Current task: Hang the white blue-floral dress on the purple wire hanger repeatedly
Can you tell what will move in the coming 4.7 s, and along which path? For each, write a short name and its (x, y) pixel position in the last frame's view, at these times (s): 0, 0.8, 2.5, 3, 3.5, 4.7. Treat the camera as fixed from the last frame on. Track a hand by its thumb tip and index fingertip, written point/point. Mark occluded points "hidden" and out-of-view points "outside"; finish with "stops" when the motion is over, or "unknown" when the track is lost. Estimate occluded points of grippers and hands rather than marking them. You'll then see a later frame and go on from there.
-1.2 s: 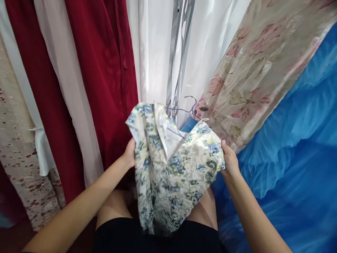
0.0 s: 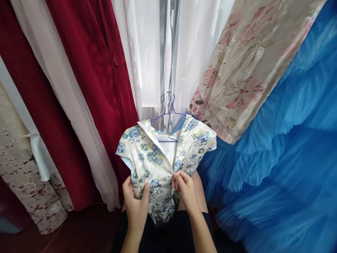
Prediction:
white blue-floral dress: (163, 169) (170, 156) (176, 206) (169, 177) (162, 161) (172, 164)
left hand: (150, 183)/(135, 173) (177, 181)/(179, 180) unknown
right hand: (174, 172)/(175, 182) (182, 118)/(179, 121) (181, 178)/(179, 179) (185, 144)/(185, 140) (181, 138)/(186, 143) (210, 141)/(213, 126)

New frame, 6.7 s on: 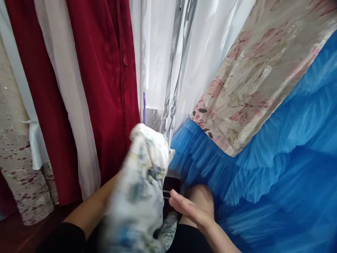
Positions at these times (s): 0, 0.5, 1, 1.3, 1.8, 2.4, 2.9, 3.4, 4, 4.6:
white blue-floral dress: hidden hidden hidden (160, 164) (157, 165) (164, 160) (162, 157) (162, 163) (161, 172) (160, 195)
right hand: outside/(177, 200) (206, 245)/(192, 205) (177, 188)/(174, 187) (169, 168)/(170, 173) (169, 172)/(171, 180) (174, 171)/(172, 174) (178, 128)/(178, 131) (173, 137)/(174, 142) (161, 169)/(162, 172) (173, 165)/(169, 174)

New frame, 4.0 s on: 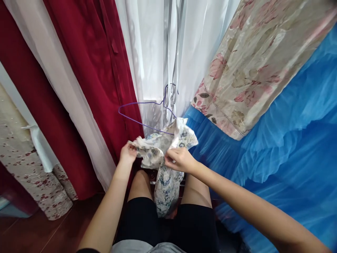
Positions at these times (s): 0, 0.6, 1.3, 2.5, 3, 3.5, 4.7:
white blue-floral dress: (167, 162) (169, 184) (178, 153) (170, 146) (118, 197) hidden (169, 158)
purple wire hanger: (155, 116) (155, 116) (155, 116) (164, 106) (118, 147) hidden (184, 108)
left hand: (132, 137)/(130, 140) (183, 156)/(184, 152) (159, 151)/(151, 157) (146, 109)/(143, 112) (143, 107)/(145, 130) unknown
right hand: (168, 159)/(169, 162) (180, 154)/(176, 163) (184, 112)/(186, 114) (199, 103)/(199, 108) (171, 132)/(170, 132) unknown

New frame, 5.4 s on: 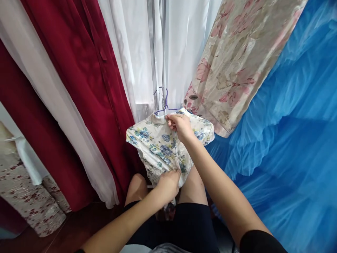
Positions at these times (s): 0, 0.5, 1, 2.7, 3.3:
white blue-floral dress: (167, 149) (166, 158) (171, 155) (163, 170) (158, 160)
purple wire hanger: (166, 111) (166, 111) (166, 111) (166, 111) (166, 121)
left hand: (176, 182)/(179, 178) (169, 118)/(170, 121) (132, 148)/(130, 149) (130, 154)/(127, 159) (140, 124)/(146, 120)
right hand: (168, 115)/(167, 119) (171, 126)/(175, 131) (173, 152)/(175, 157) (180, 129)/(183, 134) (176, 142)/(177, 143)

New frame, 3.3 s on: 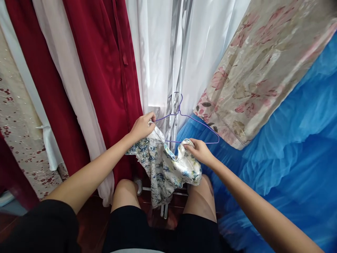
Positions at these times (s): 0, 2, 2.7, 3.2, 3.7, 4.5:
purple wire hanger: (180, 125) hidden hidden (172, 124) stops
right hand: (185, 146)/(186, 148) (210, 238)/(182, 194) (187, 195)/(180, 198) (174, 167)/(174, 173) (172, 180)/(175, 189) (174, 127)/(174, 131)

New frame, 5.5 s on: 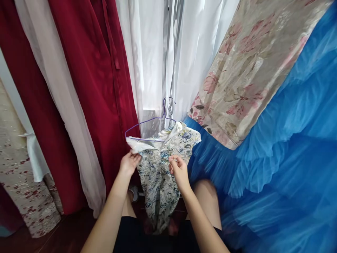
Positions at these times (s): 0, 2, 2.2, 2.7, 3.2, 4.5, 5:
white blue-floral dress: (161, 169) (167, 162) (166, 161) (164, 163) (163, 164) (122, 210) (170, 162)
purple wire hanger: (158, 126) (158, 126) (164, 123) (164, 122) (165, 122) (141, 161) (176, 116)
right hand: (169, 160)/(169, 159) (181, 129)/(178, 129) (181, 129)/(178, 130) (199, 124)/(203, 131) unknown

